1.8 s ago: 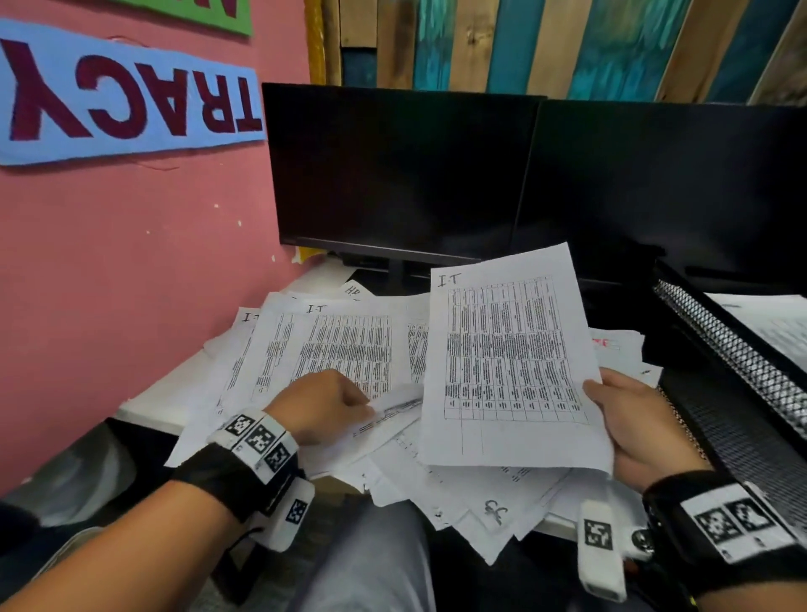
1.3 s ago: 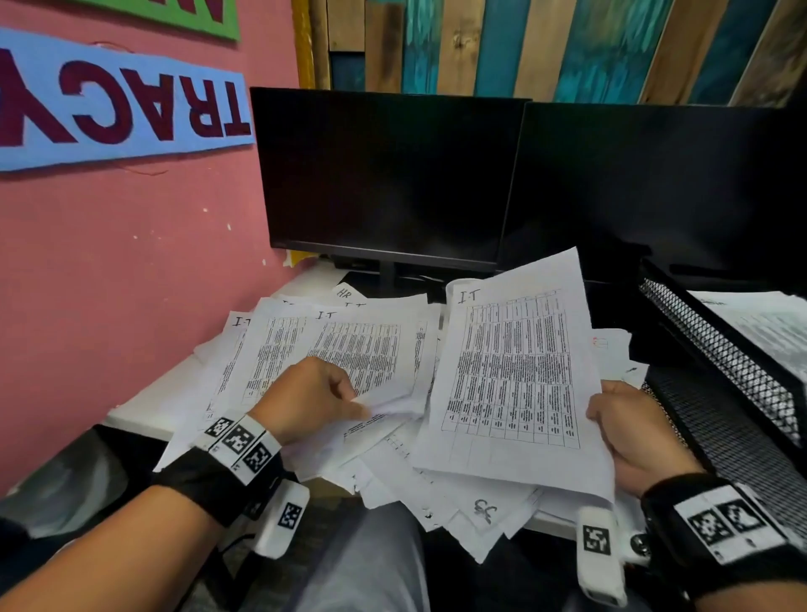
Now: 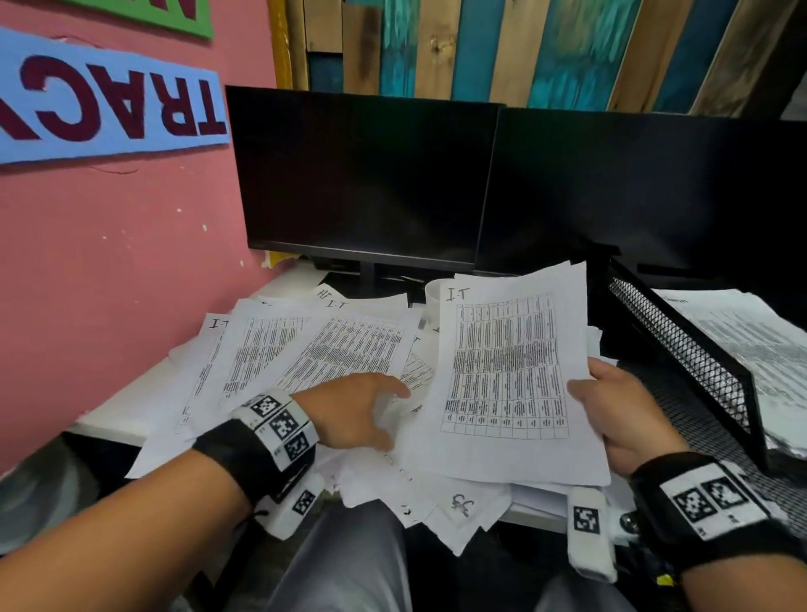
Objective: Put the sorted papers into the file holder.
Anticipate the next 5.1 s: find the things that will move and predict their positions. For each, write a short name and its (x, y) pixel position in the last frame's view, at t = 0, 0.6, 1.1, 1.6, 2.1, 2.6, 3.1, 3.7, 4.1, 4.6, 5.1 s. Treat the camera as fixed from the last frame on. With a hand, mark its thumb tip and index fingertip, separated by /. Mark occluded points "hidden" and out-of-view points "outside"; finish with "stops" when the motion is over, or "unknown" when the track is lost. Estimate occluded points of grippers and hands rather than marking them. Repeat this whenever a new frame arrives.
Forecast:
printed sheet marked IT: (507, 372) (508, 372) (489, 393) hidden hidden hidden hidden hidden hidden hidden hidden
printed sheet marked IT: (343, 356) (346, 356) (444, 309) (490, 366) (489, 367) (482, 377) hidden hidden hidden hidden hidden
printed table sheet: (258, 356) (258, 356) (258, 356) (258, 356) (276, 358) (385, 360) (481, 356) (482, 346) (484, 352) hidden hidden
printed sheet marked ADMIN in black: hidden hidden hidden hidden hidden (288, 371) (288, 371) (300, 360) (355, 309) (449, 335) (440, 320)
left hand: (394, 445)/(409, 391) (365, 396)/(352, 420) (453, 382)/(479, 361) (476, 436)/(474, 384) (332, 427)/(339, 398) (392, 330)/(403, 336) (500, 437)/(505, 434) (340, 418)/(331, 406) (343, 308)/(337, 319) (516, 417)/(520, 408) (398, 322)/(394, 286)
right hand: (572, 394)/(547, 370) (571, 392)/(549, 366) (532, 402)/(512, 368) (523, 405)/(502, 371) (538, 395)/(521, 367) (534, 395)/(513, 373) (526, 397)/(506, 371) (539, 385)/(522, 354) (537, 390)/(517, 356) (498, 350)/(487, 334) (518, 340)/(509, 308)

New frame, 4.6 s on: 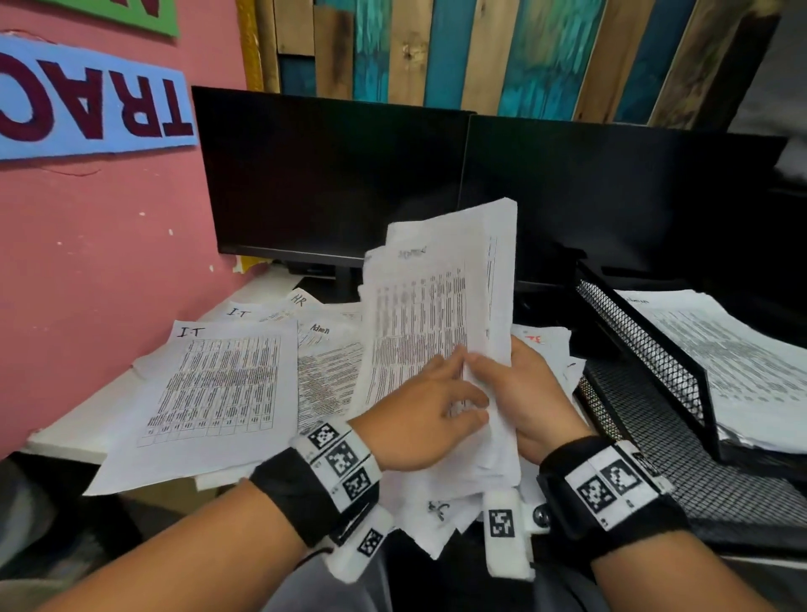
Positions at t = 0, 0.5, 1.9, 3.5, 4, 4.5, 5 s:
printed sheet marked ADMIN in black: (422, 341) (413, 325) (418, 265) (739, 361) stops
printed sheet marked TASKLIST in black: (438, 506) (438, 506) (438, 506) (438, 506) (438, 506) (461, 412) (517, 356)
left hand: (490, 418)/(494, 409) (373, 327)/(368, 291) (405, 308)/(412, 331) (388, 458)/(382, 442) (373, 435)/(379, 437) (367, 428)/(372, 431) (362, 420)/(367, 415)
right hand: (472, 353)/(462, 337) (492, 342)/(482, 312) (501, 344)/(499, 333) outside (533, 367)/(544, 346) (529, 386)/(546, 376) (602, 299)/(585, 286)

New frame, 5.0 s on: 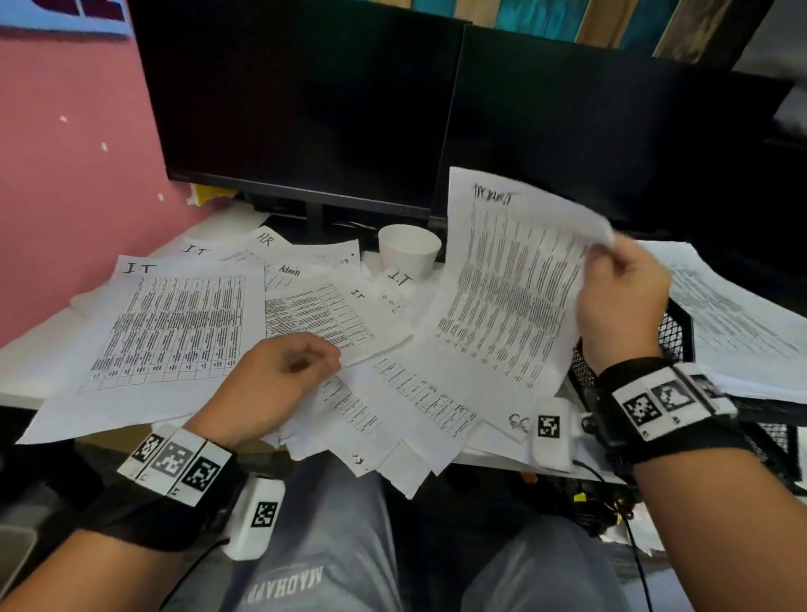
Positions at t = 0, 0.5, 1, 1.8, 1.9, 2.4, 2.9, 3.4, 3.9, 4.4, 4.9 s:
printed sheet marked TASKLIST in black: (511, 297) (457, 271) (406, 225) (320, 295) (319, 295) (323, 302) (320, 303) (317, 305) (308, 298) (286, 280) (273, 261)
printed sheet marked ADMIN in blue: hidden hidden hidden (467, 359) (467, 355) (465, 360) (473, 347) (499, 320) (537, 248) (461, 274) (381, 334)
left hand: (336, 364)/(342, 360) (337, 333)/(317, 280) (324, 318)/(301, 257) (247, 294)/(270, 293) (245, 294)/(265, 290) (243, 302)/(261, 299) (242, 305)/(261, 303) (239, 305)/(256, 305) (230, 295)/(251, 297) (225, 295)/(247, 289) (300, 330)/(300, 321)
right hand: (595, 243)/(579, 229) (528, 211)/(510, 189) (506, 157)/(489, 121) (518, 328)/(517, 318) (516, 324)/(515, 315) (517, 325)/(533, 310) (538, 288)/(543, 287) (540, 278)/(536, 268) (589, 207)/(575, 192) (516, 225)/(503, 211) (451, 280)/(457, 280)

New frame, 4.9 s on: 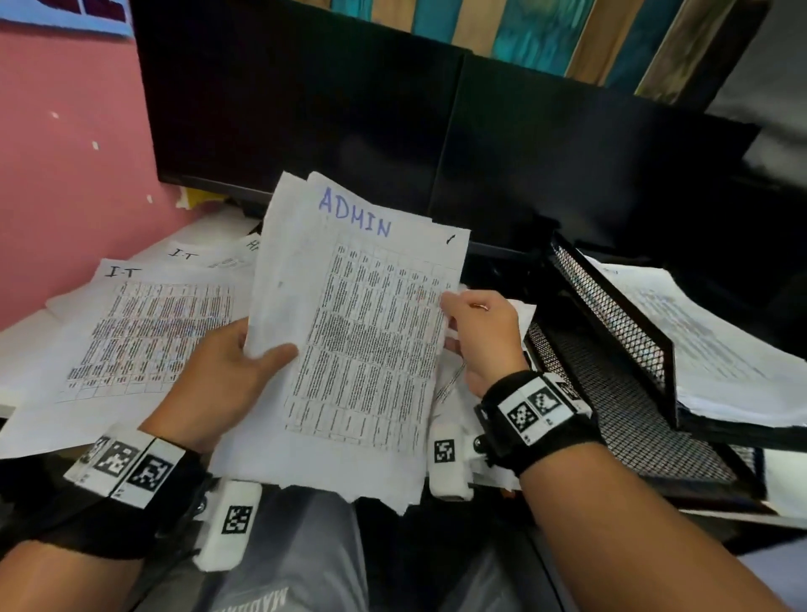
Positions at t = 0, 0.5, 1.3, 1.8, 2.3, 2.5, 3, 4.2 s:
printed sheet marked ADMIN in blue: (372, 347) (323, 319) (329, 313) (296, 252) (353, 192) (326, 181) (323, 185) hidden
sheet marked TASK LISTS in red: hidden (473, 364) (537, 263) (421, 302) (352, 358) (334, 346) (329, 340) hidden
printed sheet marked IT: hidden hidden hidden hidden hidden (476, 349) (498, 331) (351, 334)
left hand: (294, 342)/(295, 332) (258, 322)/(267, 320) (260, 321)/(271, 317) (266, 316)/(291, 315) (290, 342)/(305, 326) (274, 332)/(288, 323) (273, 331)/(286, 317) (305, 317)/(310, 316)
right hand: (445, 296)/(451, 297) (496, 354)/(502, 341) (617, 213)/(590, 219) (511, 272)/(503, 265) (463, 309)/(466, 296) (516, 334)/(518, 327) (536, 315)/(528, 320) (430, 312)/(429, 306)

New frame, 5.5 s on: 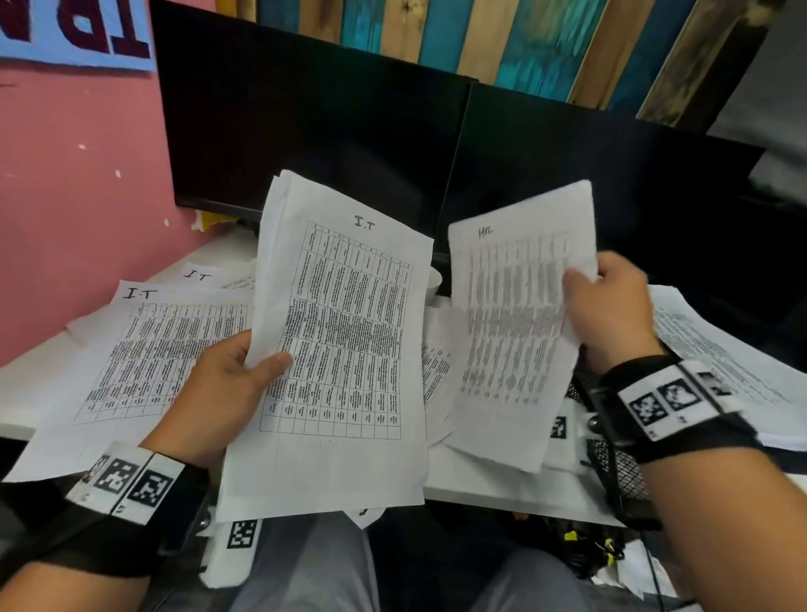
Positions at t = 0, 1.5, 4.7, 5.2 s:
printed sheet marked HR: (517, 322) (395, 290) (591, 406) (591, 406)
left hand: (287, 351)/(296, 341) (327, 279)/(326, 263) (384, 421)/(397, 419) (321, 373)/(335, 370)
right hand: (573, 270)/(562, 269) (466, 266)/(479, 240) (577, 424)/(577, 442) (409, 361)/(427, 347)

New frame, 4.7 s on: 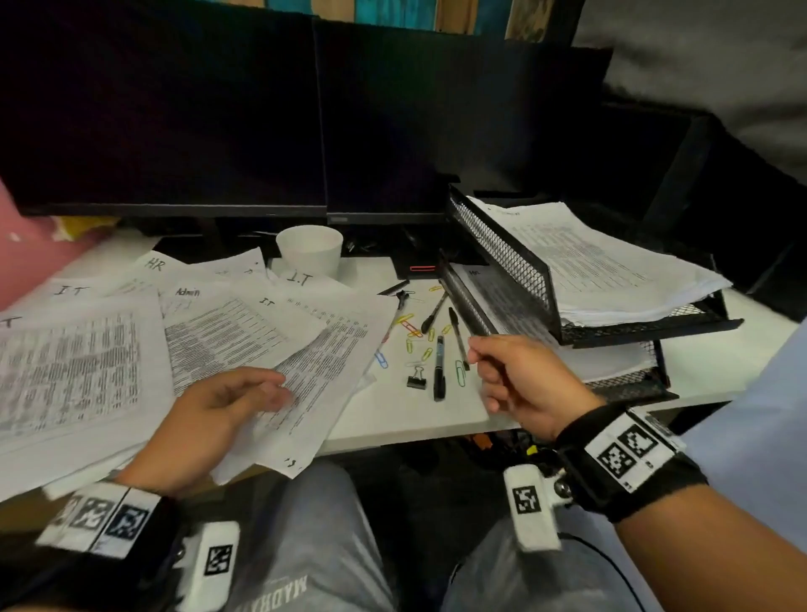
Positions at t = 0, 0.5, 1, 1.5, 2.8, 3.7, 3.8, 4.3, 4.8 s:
printed sheet with small IT mark: (227, 338) (227, 338) (235, 303) (272, 292) (258, 167) (145, 145) (145, 145) (99, 152) (70, 116)
printed sheet with bold I.T mark: (63, 379) (63, 379) (63, 379) (57, 382) (244, 325) (177, 310) (173, 308) (144, 310) (141, 311)
printed IT sheet with torn corner: (322, 372) (322, 372) (322, 372) (322, 372) (322, 372) (322, 372) (311, 354) (312, 289) (227, 266)
left hand: (280, 387)/(294, 382) (202, 356)/(217, 350) (160, 417)/(157, 391) (154, 449)/(166, 397) (174, 350)/(163, 316) (105, 346)/(117, 348) (102, 347)/(114, 345) (77, 353)/(86, 342) (104, 345)/(125, 328)
right hand: (470, 344)/(469, 359) (310, 325)/(333, 308) (337, 264)/(332, 262) (326, 301)/(320, 295) (329, 298)/(305, 265) (373, 303)/(378, 295) (367, 308)/(374, 299) (398, 248)/(391, 238) (337, 243)/(326, 226)

